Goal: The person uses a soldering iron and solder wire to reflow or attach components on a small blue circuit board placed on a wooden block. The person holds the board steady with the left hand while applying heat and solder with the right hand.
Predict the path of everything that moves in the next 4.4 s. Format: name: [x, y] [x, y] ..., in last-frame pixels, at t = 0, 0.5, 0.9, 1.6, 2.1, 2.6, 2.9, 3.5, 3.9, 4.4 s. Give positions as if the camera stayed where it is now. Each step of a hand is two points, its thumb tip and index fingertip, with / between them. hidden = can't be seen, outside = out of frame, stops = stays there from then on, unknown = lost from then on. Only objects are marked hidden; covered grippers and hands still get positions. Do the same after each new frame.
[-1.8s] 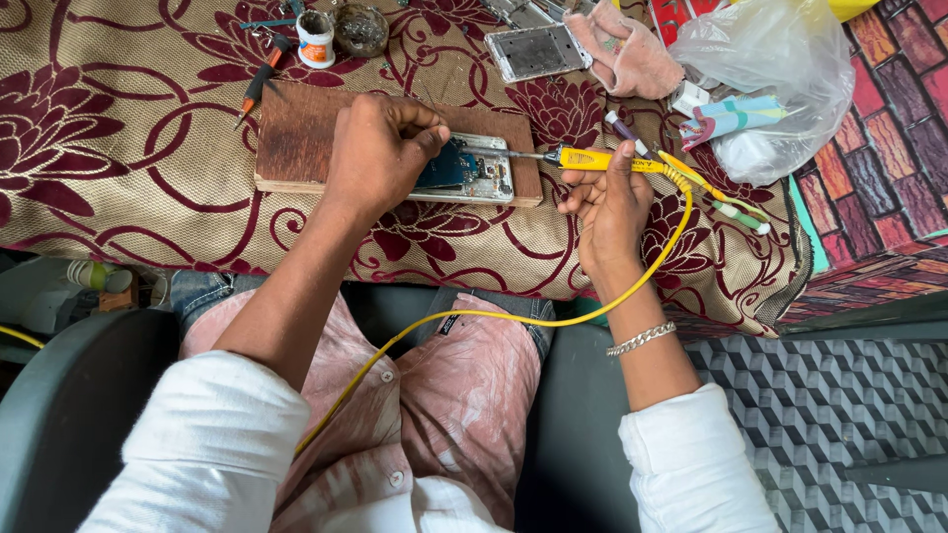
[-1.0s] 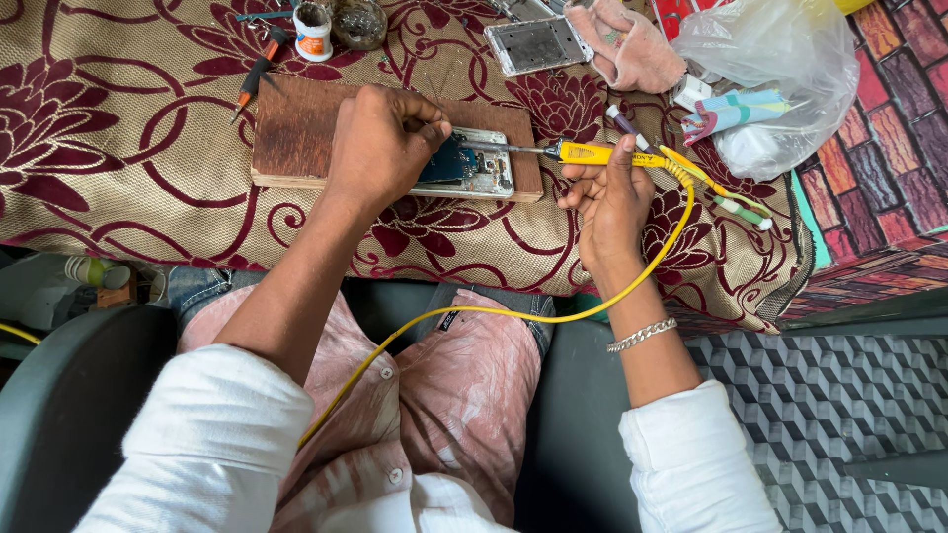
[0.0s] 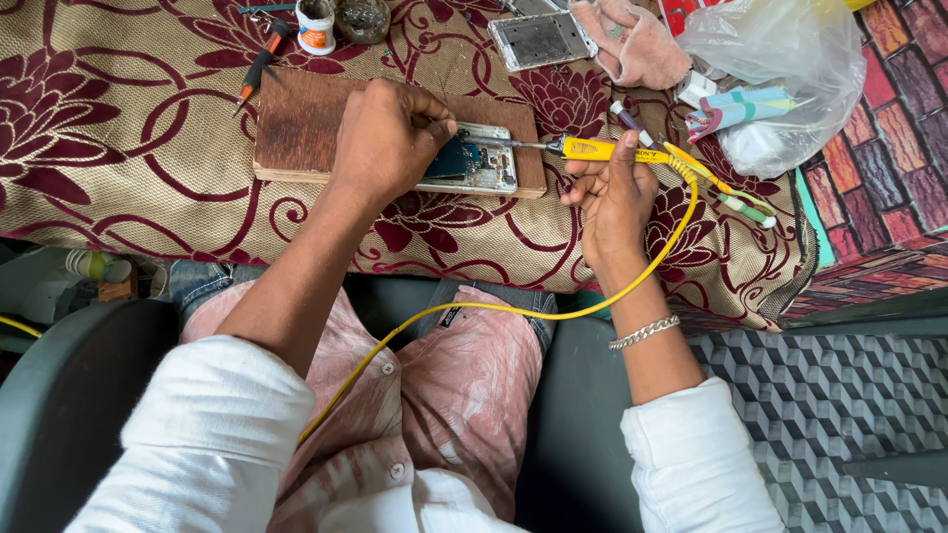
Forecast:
left hand: [450, 123]/[447, 115] [451, 126]/[448, 117] [444, 112]/[437, 111] [443, 102]/[438, 108] [443, 104]/[442, 102] [438, 107]/[440, 96] [438, 110]/[441, 97] stops

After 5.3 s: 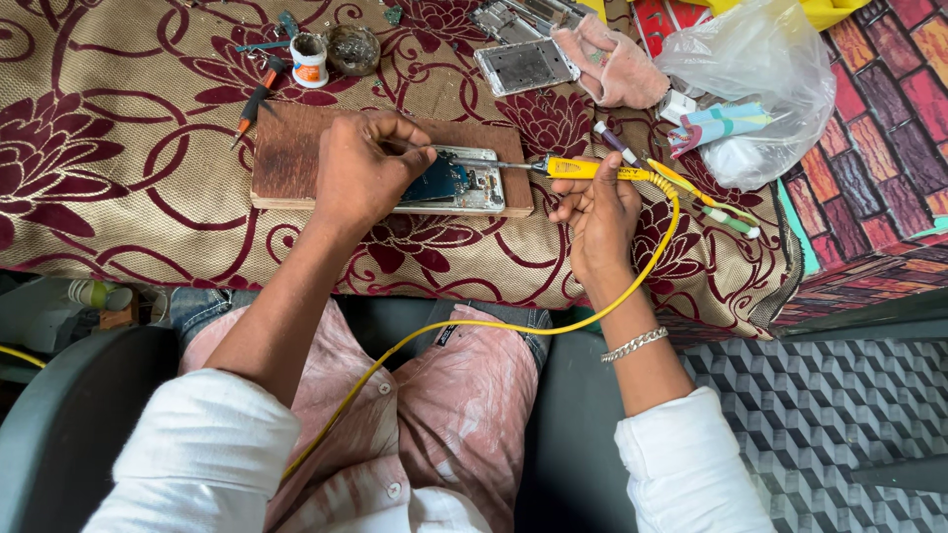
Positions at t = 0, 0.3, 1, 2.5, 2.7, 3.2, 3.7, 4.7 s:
thin solder wire: [437, 152] [436, 150] [428, 146] [421, 145] stops
left hand: [430, 152]/[423, 145] [426, 149]/[423, 139] [423, 137]/[418, 128] [411, 139]/[417, 125] [413, 134]/[418, 118] stops

